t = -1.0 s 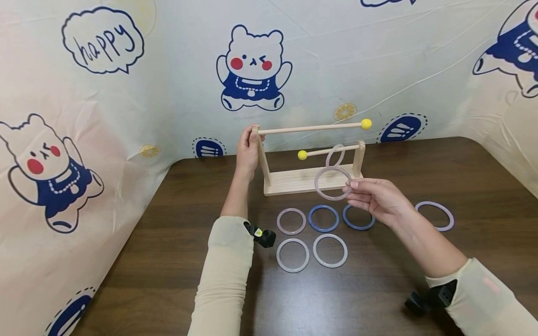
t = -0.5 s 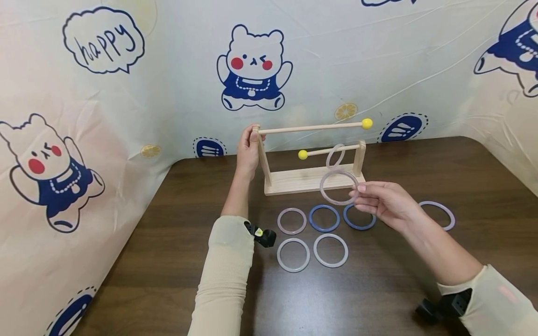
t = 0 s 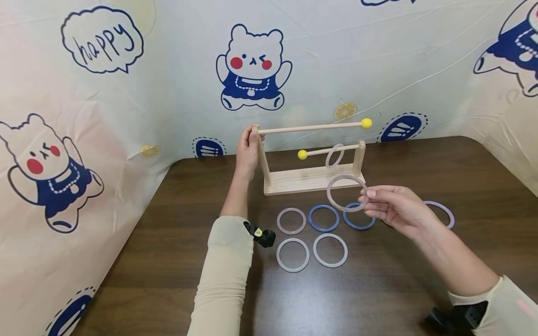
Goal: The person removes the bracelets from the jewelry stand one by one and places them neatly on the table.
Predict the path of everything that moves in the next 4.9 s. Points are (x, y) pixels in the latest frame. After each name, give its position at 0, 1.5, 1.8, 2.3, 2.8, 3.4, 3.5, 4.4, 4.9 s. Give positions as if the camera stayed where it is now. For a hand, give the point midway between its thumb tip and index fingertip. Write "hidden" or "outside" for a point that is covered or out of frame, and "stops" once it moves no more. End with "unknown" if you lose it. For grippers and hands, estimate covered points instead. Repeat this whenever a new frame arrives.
translucent mauve bangle: (347, 193) (372, 221) (376, 224) (375, 233) (376, 238) (376, 240) (376, 241) (371, 247) (372, 247)
right hand: (358, 193) (384, 220) (388, 224) (387, 231) (385, 235) (383, 238) (383, 237) (379, 243) (379, 245)

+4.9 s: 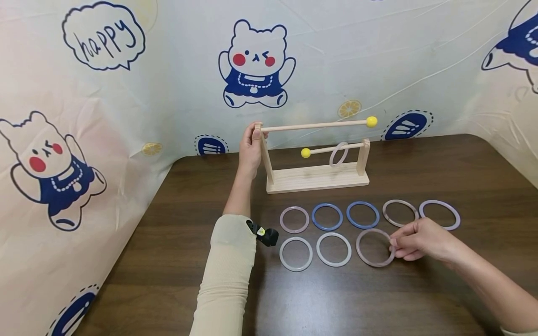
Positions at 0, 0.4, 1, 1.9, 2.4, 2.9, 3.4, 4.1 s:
right hand: (384, 245) (386, 246) (386, 246) (388, 246) (387, 245) (385, 241) (382, 236) (374, 227)

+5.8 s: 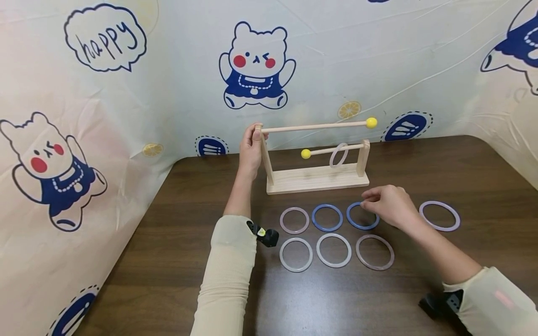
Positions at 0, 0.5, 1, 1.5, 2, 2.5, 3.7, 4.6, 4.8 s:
pale lilac bangle: (339, 156) (339, 156) (339, 156) (339, 156) (339, 156) (339, 156) (331, 153) (322, 156) (320, 156)
right hand: (355, 201) (345, 192) (336, 185) (334, 172) (328, 161) (323, 159) (325, 156) (318, 160) (316, 161)

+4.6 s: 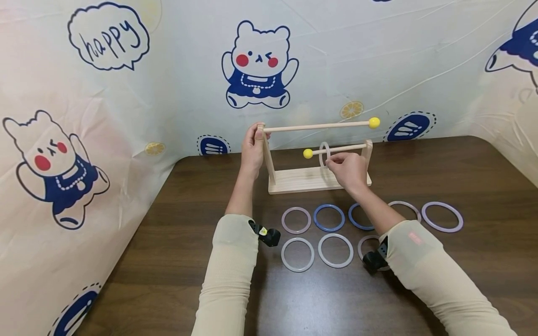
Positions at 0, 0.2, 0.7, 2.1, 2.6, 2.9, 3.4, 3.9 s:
pale lilac bangle: (324, 156) (323, 156) (317, 156) (310, 158) (316, 163) (319, 164) (324, 168) (336, 173)
right hand: (320, 160) (318, 161) (313, 161) (310, 164) (320, 168) (323, 168) (330, 171) (344, 175)

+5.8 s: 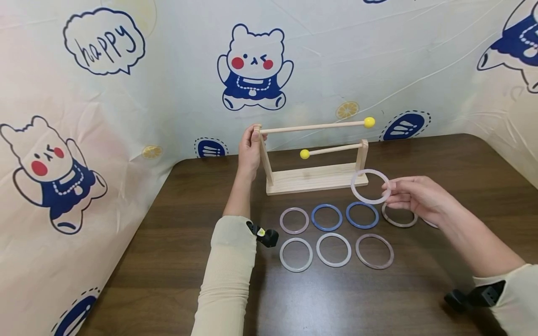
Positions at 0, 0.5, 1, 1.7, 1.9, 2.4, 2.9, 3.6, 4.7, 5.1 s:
pale lilac bangle: (371, 187) (381, 189) (388, 190) (394, 198) (397, 199) (401, 206) (410, 216) (418, 223) (420, 240) (420, 244)
right hand: (378, 188) (389, 191) (397, 191) (403, 199) (405, 200) (411, 206) (420, 215) (428, 221) (428, 235) (428, 239)

